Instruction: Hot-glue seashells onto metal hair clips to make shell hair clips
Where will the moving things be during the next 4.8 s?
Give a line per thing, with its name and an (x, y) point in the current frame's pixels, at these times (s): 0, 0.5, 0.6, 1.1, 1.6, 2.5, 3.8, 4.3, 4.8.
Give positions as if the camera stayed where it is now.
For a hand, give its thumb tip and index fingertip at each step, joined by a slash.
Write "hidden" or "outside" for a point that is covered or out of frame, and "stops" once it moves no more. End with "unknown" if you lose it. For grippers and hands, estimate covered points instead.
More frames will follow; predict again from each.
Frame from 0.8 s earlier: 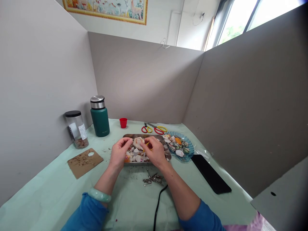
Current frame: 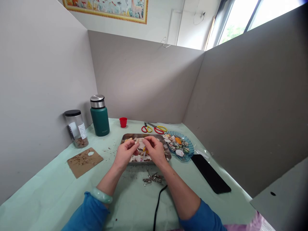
left hand: (141, 143)/(140, 145) (140, 144)/(141, 145) (141, 144)/(141, 145) (139, 143)/(138, 143) (138, 143)/(137, 143) (136, 141)/(137, 142) (136, 141)/(135, 142) (134, 140)/(133, 141) (135, 140)/(135, 138)

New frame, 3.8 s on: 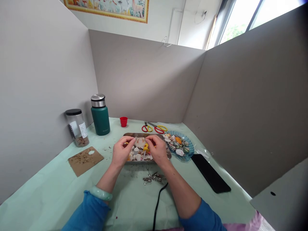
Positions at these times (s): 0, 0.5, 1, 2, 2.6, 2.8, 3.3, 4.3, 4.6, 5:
right hand: (148, 140)/(145, 142) (147, 141)/(144, 139) (148, 140)/(146, 143) (147, 141)/(145, 142) (144, 141)/(144, 141) (142, 144)/(143, 142) (143, 144)/(143, 139) (147, 140)/(144, 145) (144, 144)/(142, 143) (144, 143)/(145, 145)

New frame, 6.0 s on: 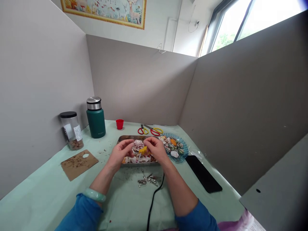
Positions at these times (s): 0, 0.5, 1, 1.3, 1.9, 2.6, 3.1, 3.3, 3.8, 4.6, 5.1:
large white scallop shell hair clip with maroon speckles: (139, 145) (170, 143) (172, 145) stops
left hand: (134, 144)/(134, 142) (130, 141)/(129, 142) (121, 139)/(122, 143) (128, 141)/(127, 145) (129, 141)/(128, 149) (131, 142)/(131, 143) (132, 142)/(131, 144) (132, 143)/(130, 144) (134, 144)/(133, 150) (137, 138)/(134, 144) (132, 139)/(133, 141)
right hand: (145, 141)/(145, 143) (175, 140)/(174, 142) (177, 141)/(178, 140) (180, 141)/(181, 141) (175, 145)/(176, 141) (179, 162)/(182, 170) (176, 153)/(173, 156) (174, 156)/(174, 156) (166, 140)/(167, 139) (168, 136)/(168, 133) (171, 139)/(171, 138)

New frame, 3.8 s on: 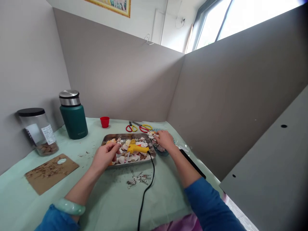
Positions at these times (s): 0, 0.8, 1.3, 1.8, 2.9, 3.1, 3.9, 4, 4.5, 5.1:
left hand: (121, 144)/(120, 150) (124, 136)/(122, 143) (119, 138)/(121, 140) (126, 143)/(126, 146) (116, 140)/(119, 142) (118, 145)/(120, 146) (116, 146)/(116, 147) (117, 146)/(117, 146) (121, 143)/(121, 144) (123, 139)/(121, 142)
right hand: (155, 137)/(156, 135) (157, 132)/(157, 129) (160, 135)/(160, 135) (164, 133)/(163, 135) (162, 134)/(161, 136) (162, 135)/(161, 137) (161, 139)/(161, 138) (159, 142)/(160, 137) (162, 141)/(161, 136) (160, 136)/(160, 136)

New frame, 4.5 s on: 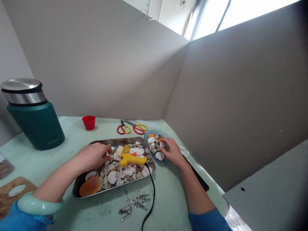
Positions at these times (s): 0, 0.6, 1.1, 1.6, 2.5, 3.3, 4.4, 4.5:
large white scallop shell hair clip with maroon speckles: (162, 146) (159, 147) (160, 150) stops
small orange scallop shell: hidden hidden hidden (97, 160) hidden hidden (103, 162) (103, 162)
left hand: (111, 155)/(110, 155) (114, 151)/(111, 153) (114, 151)/(111, 154) (103, 146)/(104, 148) (102, 158)/(107, 158) unknown
right hand: (162, 148)/(160, 141) (159, 142)/(159, 142) (161, 140)/(159, 141) (158, 146)/(157, 143) (167, 143)/(165, 144) (170, 146)/(170, 143) (168, 142)/(168, 142) (171, 141)/(169, 141)

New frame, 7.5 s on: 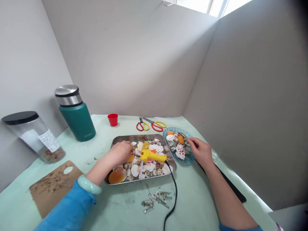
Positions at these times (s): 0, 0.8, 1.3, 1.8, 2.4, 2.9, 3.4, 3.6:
tiny white seashell: hidden (136, 145) (141, 143) (141, 142) (142, 144) (152, 137) stops
left hand: (131, 151)/(132, 154) (139, 142)/(139, 144) (141, 140)/(139, 141) (142, 137)/(140, 143) (144, 144)/(145, 142) (133, 150)/(132, 150) (126, 163)/(133, 154) (126, 166)/(132, 154)
right hand: (189, 141)/(187, 142) (179, 142)/(176, 142) (144, 143)/(141, 143) (144, 142)/(143, 145) (145, 143)/(145, 147) (154, 137)/(155, 143) stops

